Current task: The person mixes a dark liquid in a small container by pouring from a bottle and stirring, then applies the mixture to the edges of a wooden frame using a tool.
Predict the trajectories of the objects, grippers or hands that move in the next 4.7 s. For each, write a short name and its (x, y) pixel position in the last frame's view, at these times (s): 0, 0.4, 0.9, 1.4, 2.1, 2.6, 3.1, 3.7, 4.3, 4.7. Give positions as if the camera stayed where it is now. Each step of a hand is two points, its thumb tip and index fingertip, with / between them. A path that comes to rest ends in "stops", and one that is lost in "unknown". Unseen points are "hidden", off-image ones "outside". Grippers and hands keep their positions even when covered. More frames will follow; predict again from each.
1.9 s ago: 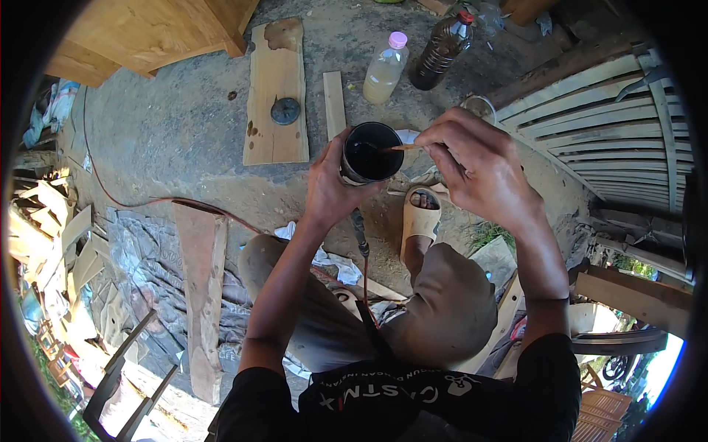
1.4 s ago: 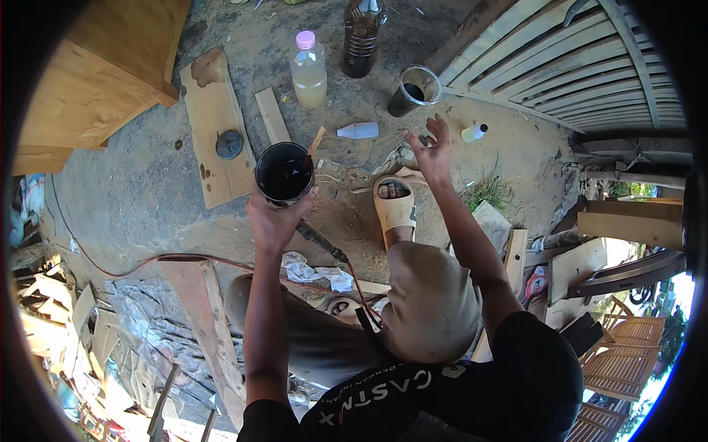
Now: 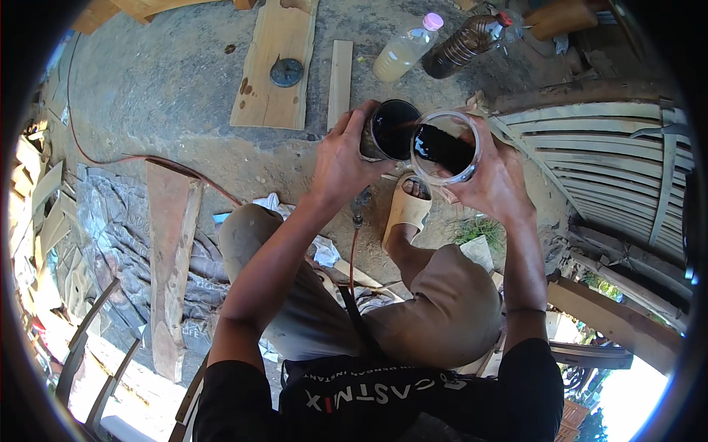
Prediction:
spray gun with metal paint cup: (391, 131) (393, 133) (398, 138) (393, 138) (333, 112) (332, 111) (346, 116) (345, 107) (313, 89) (263, 66)
thin stirring stick: (407, 124) (409, 125) (410, 127) (412, 129) (354, 90) (354, 84) (373, 85) (359, 89) (342, 78) (296, 43)
clear plastic cup: (446, 148) (447, 148) (451, 149) (452, 151) (477, 112) (479, 110) (487, 111) stops
left hand: (391, 161)/(370, 101) (394, 165)/(373, 103) (399, 167)/(379, 108) (398, 167)/(382, 108) (358, 142)/(337, 107) (358, 140)/(334, 103) (367, 143)/(340, 101) (363, 135)/(333, 89) (333, 114)/(308, 74) (282, 86)/(270, 58)
right hand: (442, 171)/(459, 114) (450, 172)/(458, 112) (457, 176)/(464, 114) (450, 176)/(465, 118) (462, 110)/(487, 106) (460, 103)/(488, 114) (412, 110)/(422, 87) (381, 80)/(376, 78) (363, 63)/(356, 58) (300, 94)/(305, 64)

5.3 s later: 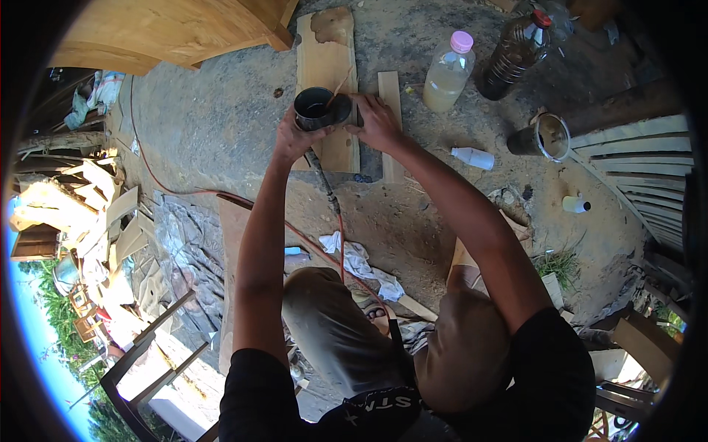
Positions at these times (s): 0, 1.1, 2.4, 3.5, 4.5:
thin stirring stick: (338, 87) (328, 78) (332, 74) (332, 74) hidden
small white bottle with black cap: (575, 204) (575, 204) (581, 215) (370, 120) (331, 81)
left hand: (330, 129)/(316, 102) (327, 122)/(307, 96) (314, 112)/(271, 71) (336, 117)/(335, 97) (320, 97)/(299, 79)
right hand: (348, 127)/(353, 95) (342, 124)/(345, 96) (570, 203)/(578, 210) (373, 131)/(374, 104) (357, 87)/(337, 64)

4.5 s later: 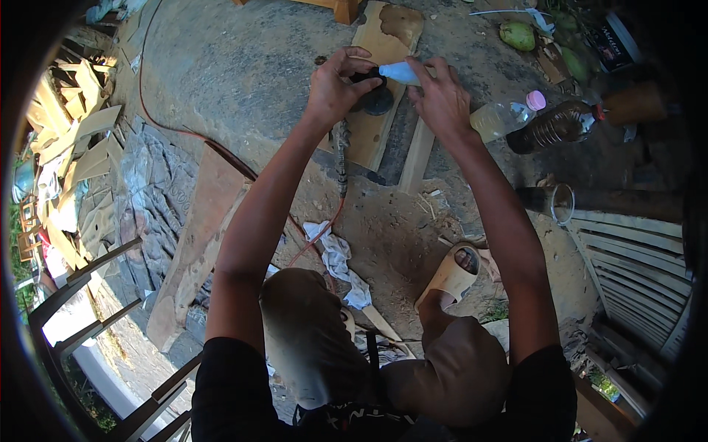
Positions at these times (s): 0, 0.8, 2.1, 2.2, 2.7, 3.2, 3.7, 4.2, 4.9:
left hand: (379, 82)/(367, 56) (372, 78)/(358, 52) (366, 76)/(354, 48) (370, 76)/(358, 48) (370, 76)/(359, 48) (366, 76)/(356, 48) (366, 77)/(356, 49) (366, 76)/(355, 47) (363, 71)/(376, 45)
right hand: (415, 89)/(410, 60) (409, 82)/(403, 54) (406, 84)/(401, 57) (409, 84)/(403, 57) (407, 87)/(406, 59) (407, 84)/(403, 56) (410, 83)/(401, 56) (407, 83)/(403, 55) (394, 98)/(397, 68)

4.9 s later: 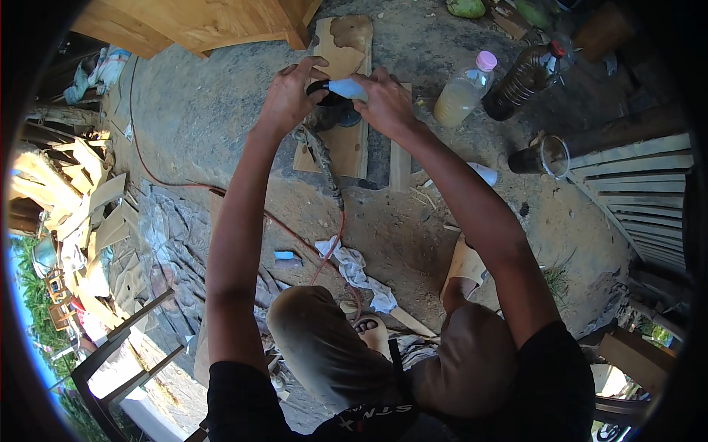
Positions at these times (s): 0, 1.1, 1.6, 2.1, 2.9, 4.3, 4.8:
spray gun with metal paint cup: (322, 107) (314, 103) (308, 139) (346, 173) (331, 167) (302, 179) (299, 175)
thin stirring stick: hidden hidden (343, 113) (319, 181) (310, 176) hidden hidden
round metal lid: (348, 115) (348, 115) (348, 115) (348, 115) (348, 115) (346, 110) (284, 153)
small white bottle with black cap: (347, 88) (552, 209) stops
left hand: (321, 91)/(323, 64) (332, 123)/(319, 100) (334, 162)/(305, 118) (369, 201)/(321, 153) (358, 191)/(313, 146) (332, 196)/(284, 157) (326, 185)/(283, 152)
right hand: (360, 106)/(353, 77) (529, 208)/(543, 201) (524, 217)/(539, 211) (355, 143)/(354, 143) (343, 143)/(339, 138) (345, 124)/(343, 95) (291, 175)/(268, 127)

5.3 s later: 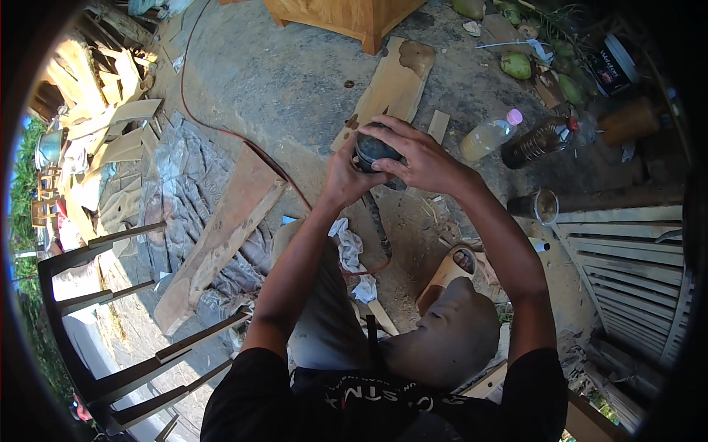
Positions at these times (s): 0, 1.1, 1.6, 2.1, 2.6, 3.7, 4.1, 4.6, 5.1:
spray gun with metal paint cup: (373, 158) (360, 158) (364, 165) (346, 138) (366, 122) (372, 117) stops
round metal lid: (377, 144) (368, 145) (368, 152) (349, 125) (370, 111) (376, 107) stops
narrow wooden strip: (437, 128) (437, 128) (437, 128) (437, 128) (437, 128) (437, 128) (456, 136) (457, 150) (444, 133)
left hand: (387, 171)/(371, 135) (378, 175)/(365, 148) (378, 182)/(365, 145) (360, 158)/(350, 125) (374, 140)/(367, 111) (379, 133)/(375, 105) stops
right hand: (378, 166)/(365, 129) (356, 162)/(348, 129) (377, 146)/(376, 118) (380, 169)/(380, 154) (420, 156)/(419, 141) (438, 165)/(453, 156) (442, 168)/(457, 158) (446, 189)/(460, 173) (437, 173)/(450, 156)

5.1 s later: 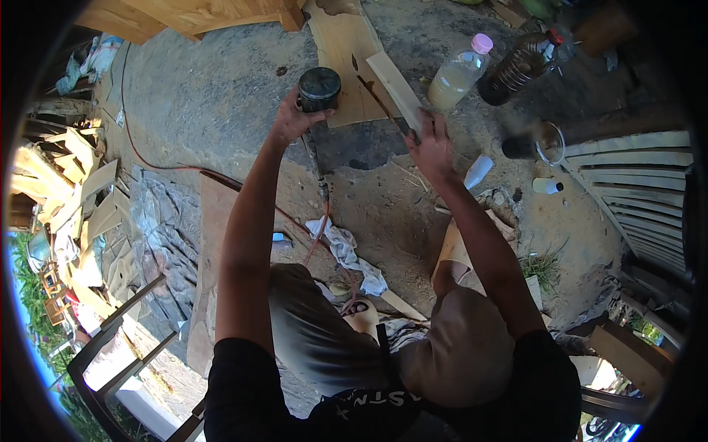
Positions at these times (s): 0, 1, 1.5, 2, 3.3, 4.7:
narrow wooden strip: (399, 92) (368, 132) stops
dark wooden frame: (614, 404) (614, 404) (614, 404) (614, 404) (619, 388) hidden
left hand: (333, 114)/(318, 83) (321, 112)/(290, 73) (294, 296)/(305, 281) outside outside outside
right hand: (411, 136)/(420, 113) (383, 154)/(391, 133) (510, 308)/(490, 286) outside unknown

